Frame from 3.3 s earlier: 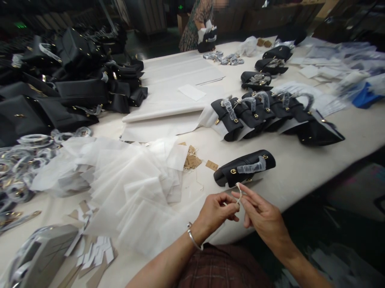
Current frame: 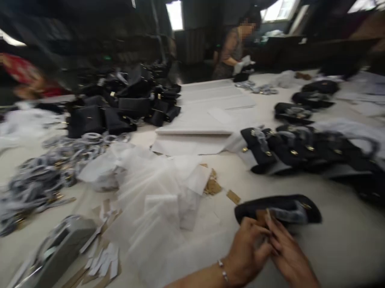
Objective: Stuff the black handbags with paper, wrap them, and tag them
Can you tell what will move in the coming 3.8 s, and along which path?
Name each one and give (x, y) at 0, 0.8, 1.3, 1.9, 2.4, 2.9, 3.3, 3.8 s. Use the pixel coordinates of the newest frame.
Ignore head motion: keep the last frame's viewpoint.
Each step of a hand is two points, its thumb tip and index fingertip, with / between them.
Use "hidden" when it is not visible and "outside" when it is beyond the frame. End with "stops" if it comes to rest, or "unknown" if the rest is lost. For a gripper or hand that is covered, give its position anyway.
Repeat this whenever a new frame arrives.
black handbag with wrapped handle: (280, 210) (282, 213) (278, 210) (281, 218) (253, 162) (244, 150) (256, 151) (261, 148)
brown hang tag with string: (263, 216) (238, 204) (265, 204) (237, 207) hidden hidden hidden hidden
left hand: (279, 250)/(279, 239) (233, 202)/(229, 206) (262, 199)/(259, 203) (229, 204)/(227, 208) (236, 191)/(229, 186) (232, 153)/(227, 152) (246, 153)/(238, 151) (235, 151)/(236, 145)

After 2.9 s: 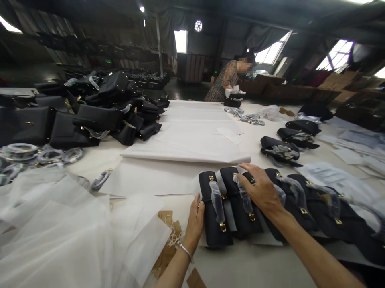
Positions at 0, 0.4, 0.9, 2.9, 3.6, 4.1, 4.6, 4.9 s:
black handbag with wrapped handle: (215, 210) (233, 210) (239, 207) stops
black handbag with wrapped handle: (280, 150) (280, 150) (280, 150) (283, 133) outside outside outside outside
white wrapping sheet: hidden hidden hidden hidden hidden hidden (221, 213) (240, 283)
left hand: (203, 202)/(199, 195) (220, 204)/(214, 195) (210, 196)/(212, 185) (201, 180)/(194, 173) outside outside outside outside
right hand: (238, 177)/(237, 169) (239, 181)/(236, 177) (248, 181)/(248, 178) (315, 108)/(312, 110) unknown

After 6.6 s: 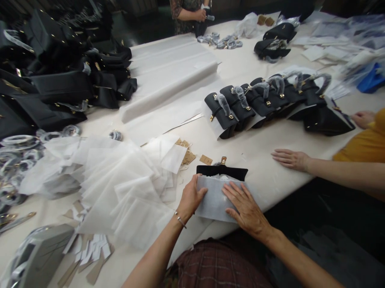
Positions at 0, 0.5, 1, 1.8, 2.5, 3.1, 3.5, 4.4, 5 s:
white wrapping sheet: (223, 198) (225, 197) (223, 198) (222, 197) (229, 201) (223, 205) (223, 205) (224, 206) (225, 200)
left hand: (205, 190)/(203, 177) (224, 203)/(228, 199) (224, 199)/(223, 199) (221, 195)/(222, 194) (235, 230)/(229, 205) (230, 223)/(229, 202) (229, 222)/(222, 200) (232, 224)/(223, 194) (220, 183)/(222, 177)
right hand: (227, 210)/(223, 191) (229, 205)/(224, 188) (229, 195)/(228, 195) (227, 194)/(226, 193) (223, 161)/(222, 162) (231, 198)/(221, 194) (230, 198)/(225, 193) (227, 202)/(222, 197) (228, 198)/(225, 189)

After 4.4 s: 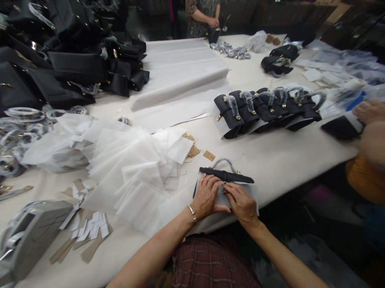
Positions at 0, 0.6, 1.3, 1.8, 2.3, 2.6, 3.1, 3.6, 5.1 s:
white wrapping sheet: (226, 195) (225, 191) (226, 195) (225, 196) (226, 196) (226, 196) (227, 195) (219, 191) (228, 198)
left hand: (232, 211)/(225, 184) (222, 176)/(225, 170) (225, 177)/(227, 176) (227, 182)/(228, 181) (224, 207)/(230, 196) (223, 205)/(228, 196) (223, 204)/(224, 198) (224, 199)/(225, 195) (224, 205)/(227, 199)
right hand: (229, 192)/(224, 187) (229, 188)/(227, 180) (235, 184)/(236, 179) (229, 190)/(228, 183) (233, 192)/(230, 188) (232, 196)/(228, 192) (233, 201)/(223, 193) (228, 189)/(228, 195) (227, 186)/(229, 191)

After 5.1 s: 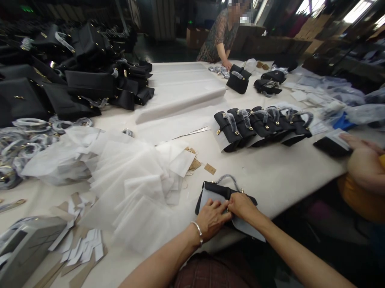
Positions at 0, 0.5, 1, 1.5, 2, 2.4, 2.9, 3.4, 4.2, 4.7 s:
black handbag with wrapped handle: (227, 206) (227, 208) (233, 207) (251, 184) (247, 185) (252, 186) stops
white wrapping sheet: (230, 214) (232, 217) (236, 218) (250, 199) (248, 199) (251, 202) stops
brown hang tag with string: (210, 169) (210, 169) (210, 169) (207, 164) (204, 159) (206, 175) (202, 189) (193, 179) (210, 234) (226, 236)
left hand: (227, 222)/(230, 215) (230, 235)/(232, 219) (211, 206)/(204, 186) (204, 162)/(205, 163) (202, 159)/(203, 162) (205, 174)/(202, 178) (207, 186)/(205, 190) (188, 184)/(188, 188) (222, 226)/(225, 224) (245, 223)/(245, 222)
right hand: (230, 202)/(232, 207) (232, 205)/(233, 210) (235, 179)/(237, 188) (274, 178)/(274, 174) (263, 183)/(263, 169) (241, 186)/(239, 175) (205, 200)/(200, 195) (199, 193)/(197, 197) (223, 216)/(220, 223) (254, 204)/(249, 198)

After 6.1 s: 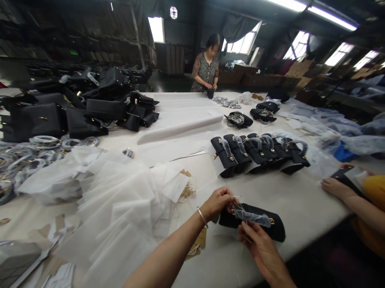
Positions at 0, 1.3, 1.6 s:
brown hang tag with string: (232, 206) (213, 205) (208, 202)
left hand: (235, 199)/(232, 198) (213, 206)/(212, 211) (206, 203)/(205, 208)
right hand: (242, 222)/(244, 220) (256, 222)/(256, 221) (270, 222)/(275, 208)

